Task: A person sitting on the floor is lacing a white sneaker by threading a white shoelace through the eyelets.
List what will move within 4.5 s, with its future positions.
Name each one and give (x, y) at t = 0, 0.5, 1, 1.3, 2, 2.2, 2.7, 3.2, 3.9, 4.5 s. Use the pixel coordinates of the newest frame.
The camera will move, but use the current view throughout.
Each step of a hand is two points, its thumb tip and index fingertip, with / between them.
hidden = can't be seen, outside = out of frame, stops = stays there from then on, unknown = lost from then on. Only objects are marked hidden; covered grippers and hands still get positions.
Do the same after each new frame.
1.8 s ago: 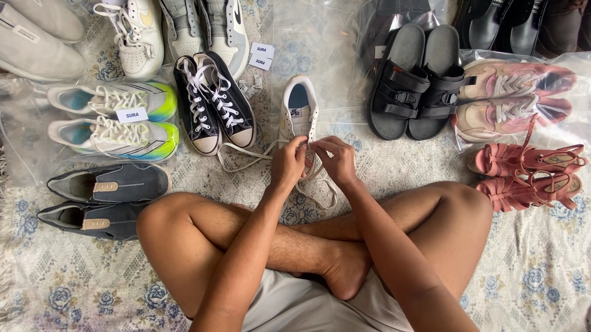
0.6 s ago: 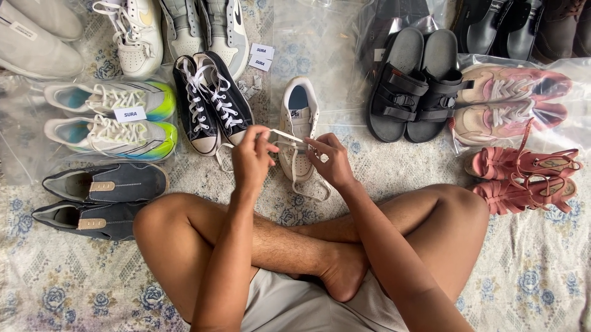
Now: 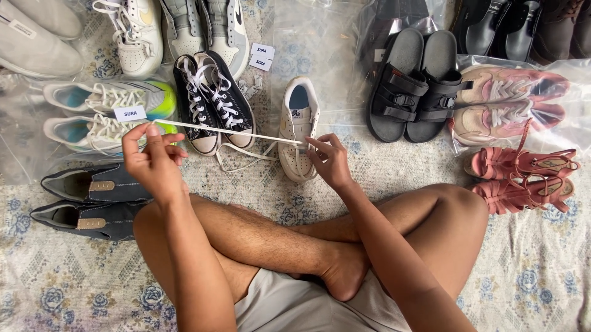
white shoelace: (242, 135) (223, 144) (280, 143) (275, 147) (301, 146) (300, 145) (283, 140) (279, 139) (287, 144) (303, 157)
left hand: (147, 130)/(144, 124) (82, 154)/(84, 154) (272, 135)/(270, 135) (267, 177)/(260, 178) (298, 143)/(297, 144) (293, 142)/(292, 141) (268, 140)/(266, 140) (260, 138)/(258, 138) (276, 147)/(277, 147) (305, 168)/(308, 166)
right hand: (309, 150)/(307, 137) (306, 155)/(306, 138) (308, 156)/(308, 136) (307, 157)/(307, 136) (306, 159)/(307, 135) (305, 159)/(308, 135) (305, 160)/(307, 135) (303, 160)/(306, 134) (302, 161)/(304, 136) (299, 164)/(298, 141)

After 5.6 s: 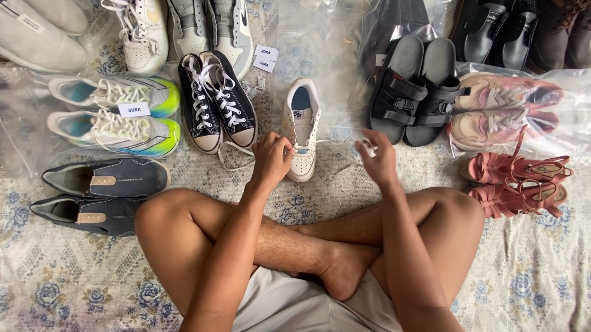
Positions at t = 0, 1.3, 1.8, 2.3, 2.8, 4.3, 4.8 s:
white shoelace: (337, 142) (343, 164) (352, 157) (336, 143) (320, 154) (356, 143) (358, 143)
left hand: (292, 152)/(288, 150) (317, 200)/(321, 194) (299, 164)/(296, 153) (302, 151)/(303, 147) (298, 154)/(305, 136) (308, 145)/(311, 135) (306, 155)/(306, 140)
right hand: (354, 143)/(361, 131) (376, 133)/(372, 142) (377, 133)/(374, 149) (332, 155)/(346, 142) (314, 158)/(314, 159) (416, 137)/(409, 151) (421, 139)/(413, 152)

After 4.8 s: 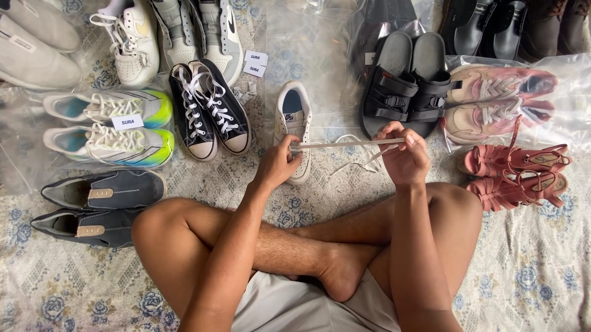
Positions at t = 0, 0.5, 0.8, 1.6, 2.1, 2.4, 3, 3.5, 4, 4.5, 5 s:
white shoelace: (349, 144) (349, 142) (351, 141) (350, 142) (348, 152) (348, 154) (344, 151) (317, 167) (307, 174) (302, 156) (303, 157)
left hand: (299, 157)/(298, 143) (295, 159)/(295, 146) (295, 159)/(294, 147) (295, 158)/(295, 148) (296, 159)/(296, 146) (295, 160)/(296, 144) (301, 151)/(301, 142) (299, 152)/(296, 149) (289, 149)/(295, 145) (259, 132)/(260, 129) (238, 129)/(241, 123)
right hand: (410, 137)/(404, 150) (416, 134)/(409, 148) (422, 132)/(414, 145) (422, 134)/(414, 146) (414, 154)/(410, 165) (418, 161)/(416, 170) (333, 205)/(344, 218) (288, 207)/(305, 209) (302, 168)/(313, 135) (326, 160)/(332, 176) (387, 190)/(385, 204)

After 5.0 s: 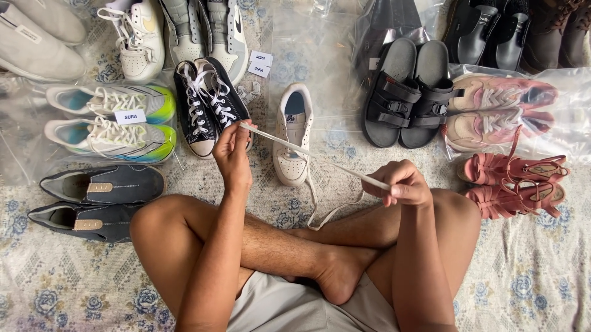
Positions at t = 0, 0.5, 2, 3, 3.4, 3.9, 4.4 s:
white shoelace: (309, 157) (311, 181) (258, 171) (302, 164) (305, 165) (305, 165) (303, 175)
left hand: (245, 127)/(248, 122) (292, 159)/(297, 159) (146, 136)/(151, 133) (276, 149)/(275, 153) (278, 149)/(281, 148) stops
right hand: (392, 191)/(390, 206) (444, 205)/(424, 210) (296, 185)/(298, 188) (313, 170)/(315, 170) (313, 170)/(315, 171) (315, 169)/(315, 171) (300, 153)/(294, 145)

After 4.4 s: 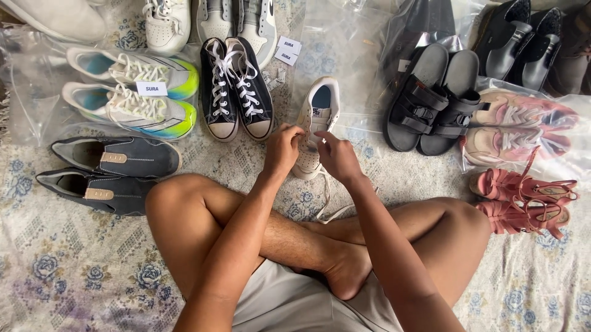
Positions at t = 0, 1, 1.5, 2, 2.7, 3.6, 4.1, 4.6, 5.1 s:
white shoelace: (319, 166) (322, 158) (333, 147) (328, 146) (327, 144) (321, 151) (329, 146) (334, 145) (329, 153)
left hand: (299, 137)/(303, 136) (310, 138)/(305, 124) (311, 139)/(305, 126) (303, 127)/(301, 118) (307, 125)/(297, 97) (314, 147)/(321, 122) stops
right hand: (321, 144)/(315, 136) (325, 143)/(322, 142) (368, 159)/(364, 158) (371, 160)/(368, 158) (373, 161)/(371, 158) (322, 141)/(321, 138) (350, 149)/(346, 145) (381, 155)/(380, 152) (332, 143)/(328, 133)

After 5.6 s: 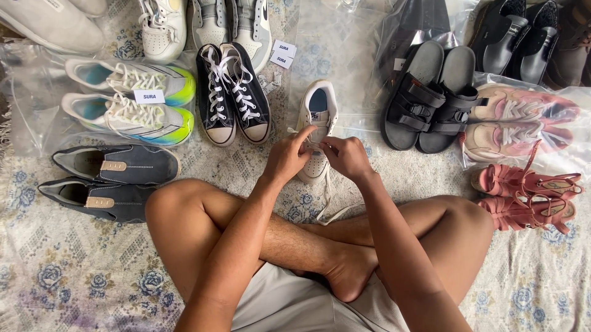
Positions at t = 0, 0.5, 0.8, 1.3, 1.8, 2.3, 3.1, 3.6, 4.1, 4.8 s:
white shoelace: (321, 155) (329, 148) (330, 147) (331, 152) (325, 165) (322, 159) (331, 150) (334, 151) (327, 161) (327, 154)
left hand: (309, 152)/(314, 127) (308, 152)/(313, 126) (308, 148)/(315, 128) (308, 141)/(308, 143) (306, 146)/(306, 146) (304, 143)/(305, 143) (301, 142)/(305, 142) (302, 142)/(316, 126) (313, 152)/(317, 125) (319, 169)/(317, 123)
right hand: (324, 148)/(322, 143) (350, 153)/(349, 152) (353, 154)/(352, 153) (347, 152)/(350, 150) (315, 146)/(312, 145) (322, 149)/(321, 147) (341, 148)/(340, 148) (346, 154)/(346, 151) (321, 145)/(320, 143) (324, 146)/(321, 143)

